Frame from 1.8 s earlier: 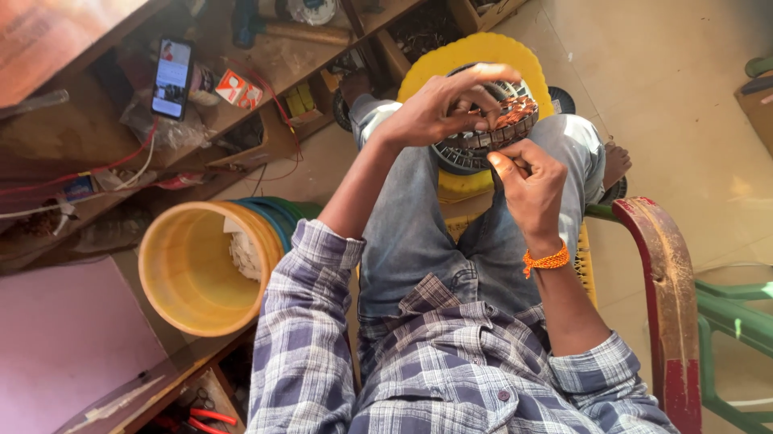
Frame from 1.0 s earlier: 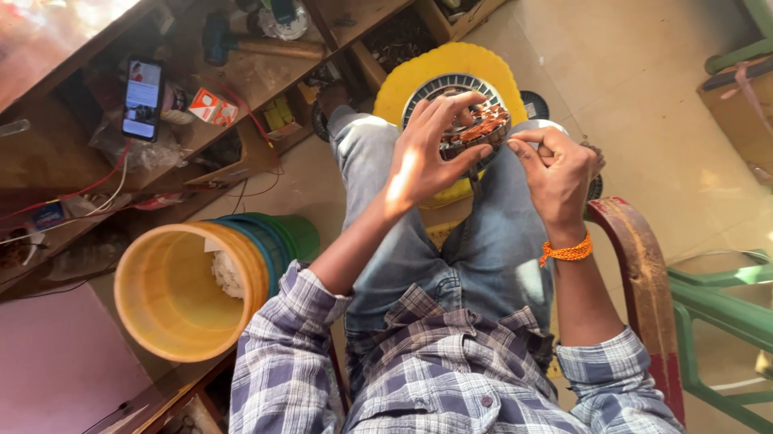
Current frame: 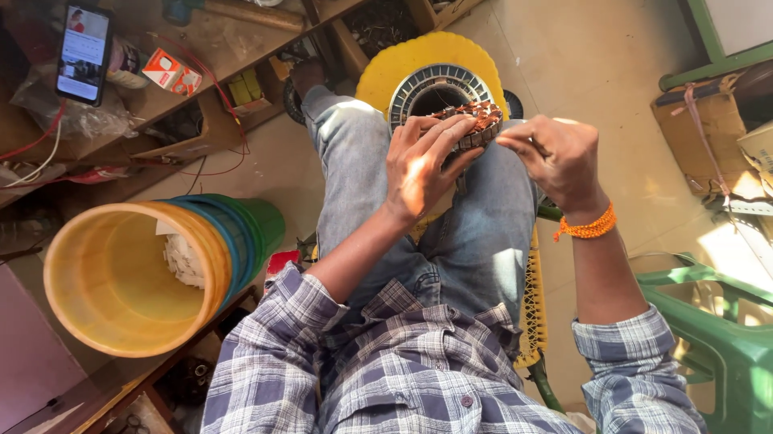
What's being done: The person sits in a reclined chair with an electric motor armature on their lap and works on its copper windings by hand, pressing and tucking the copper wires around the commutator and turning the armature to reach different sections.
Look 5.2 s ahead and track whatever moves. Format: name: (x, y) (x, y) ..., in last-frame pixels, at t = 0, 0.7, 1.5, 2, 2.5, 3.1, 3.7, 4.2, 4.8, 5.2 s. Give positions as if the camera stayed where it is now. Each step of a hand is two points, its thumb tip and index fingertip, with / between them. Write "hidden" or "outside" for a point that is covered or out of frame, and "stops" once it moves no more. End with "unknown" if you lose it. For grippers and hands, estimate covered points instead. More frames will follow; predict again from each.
left hand: (475, 153)/(470, 120) (474, 154)/(470, 120) (470, 115)/(438, 42) (456, 124)/(454, 41) (448, 126)/(455, 57) (477, 149)/(469, 115) (478, 149)/(466, 119) (469, 123)/(440, 52) (449, 132)/(456, 67) (454, 131)/(453, 97)
right hand: (497, 140)/(512, 138) (488, 131)/(503, 126) (467, 106)/(480, 98) (472, 151)/(480, 145) (464, 156)/(470, 164) (492, 142)/(502, 143) (486, 127)/(494, 122) (463, 113)/(483, 110) (459, 153)/(467, 153) (460, 158)/(466, 169)

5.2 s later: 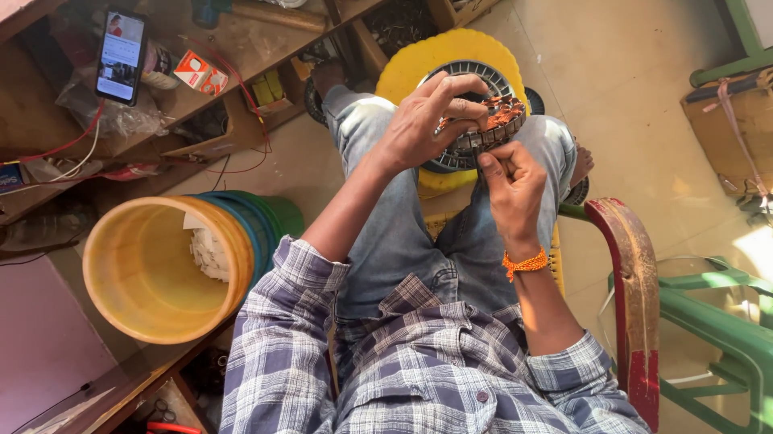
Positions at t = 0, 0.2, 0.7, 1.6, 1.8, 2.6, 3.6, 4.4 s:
left hand: (476, 128)/(476, 93) (476, 128)/(477, 97) (506, 156)/(511, 98) (504, 144)/(497, 115) (506, 145)/(498, 115) (501, 119)/(467, 39) (479, 130)/(525, 79) (471, 141)/(503, 118)
right hand: (482, 155)/(488, 166) (488, 152)/(492, 158) (517, 137)/(524, 136) (517, 123)/(531, 123) (512, 117)/(526, 117) (499, 108)/(514, 109) (481, 159)/(487, 166) (488, 159)/(492, 167)

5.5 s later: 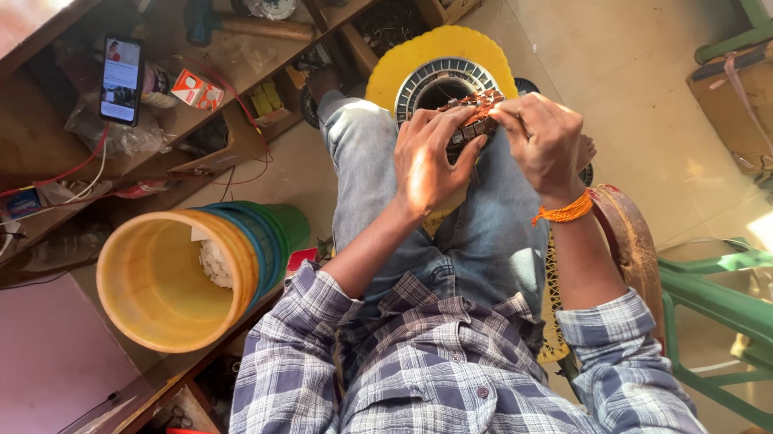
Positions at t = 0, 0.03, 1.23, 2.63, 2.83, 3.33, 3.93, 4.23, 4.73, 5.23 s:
left hand: (482, 142)/(473, 109) (482, 142)/(474, 108) (451, 120)/(444, 59) (482, 148)/(478, 109) (476, 154)/(479, 118) (485, 149)/(474, 106) (457, 124)/(445, 36) (448, 125)/(455, 54) (457, 135)/(468, 99) (482, 146)/(475, 115)
right hand: (492, 108)/(504, 111) (491, 107)/(504, 110) (467, 146)/(475, 147) (495, 114)/(508, 110) (489, 117)/(502, 111) (476, 114)/(491, 107) (477, 133)/(485, 129) (466, 153)/(470, 153) (487, 153)/(493, 158) (497, 138)/(512, 137)

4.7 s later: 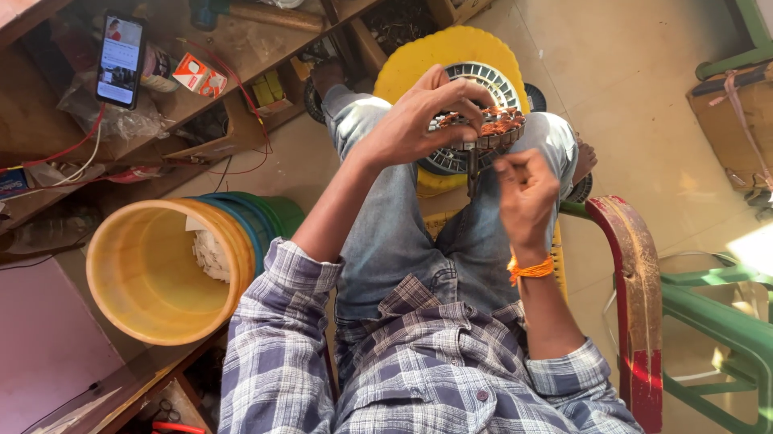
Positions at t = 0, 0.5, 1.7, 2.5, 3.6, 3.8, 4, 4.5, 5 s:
left hand: (470, 141)/(484, 105) (494, 153)/(490, 121) (493, 152)/(486, 122) (476, 135)/(476, 57) (487, 158)/(492, 117) (489, 157)/(493, 115) (488, 157)/(495, 115) (490, 156)/(491, 118) (495, 122)/(465, 53)
right hand: (498, 160)/(502, 164) (510, 145)/(525, 145) (503, 120)/(515, 117) (478, 149)/(490, 147) (532, 132)/(541, 137) (517, 112)/(524, 114) (507, 105)/(513, 103) (502, 111)/(507, 107) (485, 105)/(495, 99)

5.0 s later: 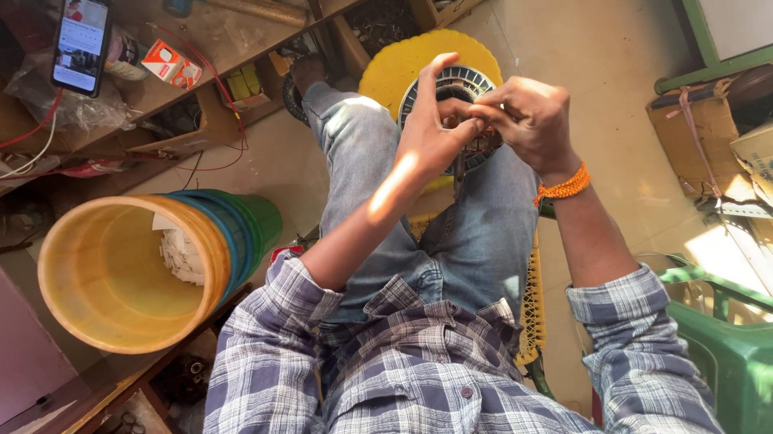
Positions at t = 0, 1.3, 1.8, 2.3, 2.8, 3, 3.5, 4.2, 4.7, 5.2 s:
left hand: (481, 124)/(453, 56) (483, 161)/(489, 112) (481, 154)/(481, 119) (489, 132)/(453, 48) (454, 127)/(457, 45) (452, 126)/(466, 48) (463, 136)/(487, 85) (477, 153)/(473, 121) (476, 137)/(461, 82) (481, 128)/(464, 40)
right hand: (472, 107)/(482, 101) (498, 147)/(506, 151) (494, 132)/(508, 135) (478, 118)/(501, 116) (469, 151)/(477, 151) (464, 160)/(469, 165) (506, 151)/(510, 157) (495, 128)/(509, 129) (477, 122)/(496, 119) (477, 110)/(499, 109)

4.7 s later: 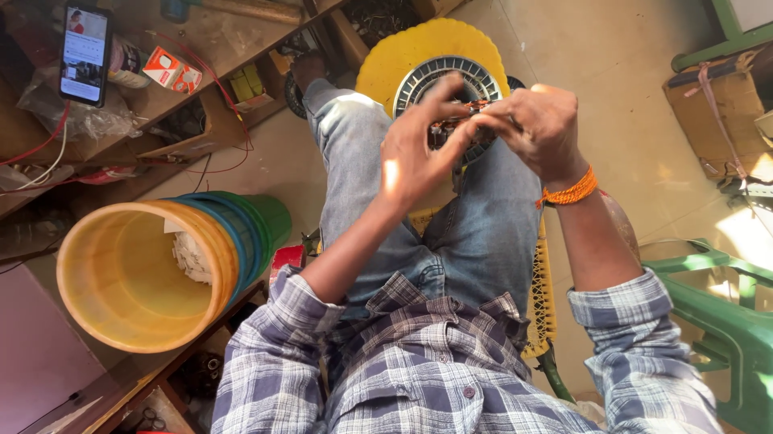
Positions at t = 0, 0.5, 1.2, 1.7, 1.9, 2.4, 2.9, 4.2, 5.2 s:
left hand: (472, 131)/(453, 76) (478, 121)/(457, 30) (452, 126)/(485, 51) (455, 140)/(467, 107) (466, 148)/(470, 113) (477, 147)/(483, 92) (479, 146)/(480, 95) (441, 123)/(450, 51) (472, 146)/(465, 113)
right hand: (473, 116)/(491, 112) (472, 103)/(495, 101) (454, 156)/(462, 163) (474, 154)/(476, 159) (501, 148)/(509, 150) (516, 125)/(521, 119) (489, 103)/(492, 96) (450, 157)/(456, 164) (489, 123)/(499, 125)

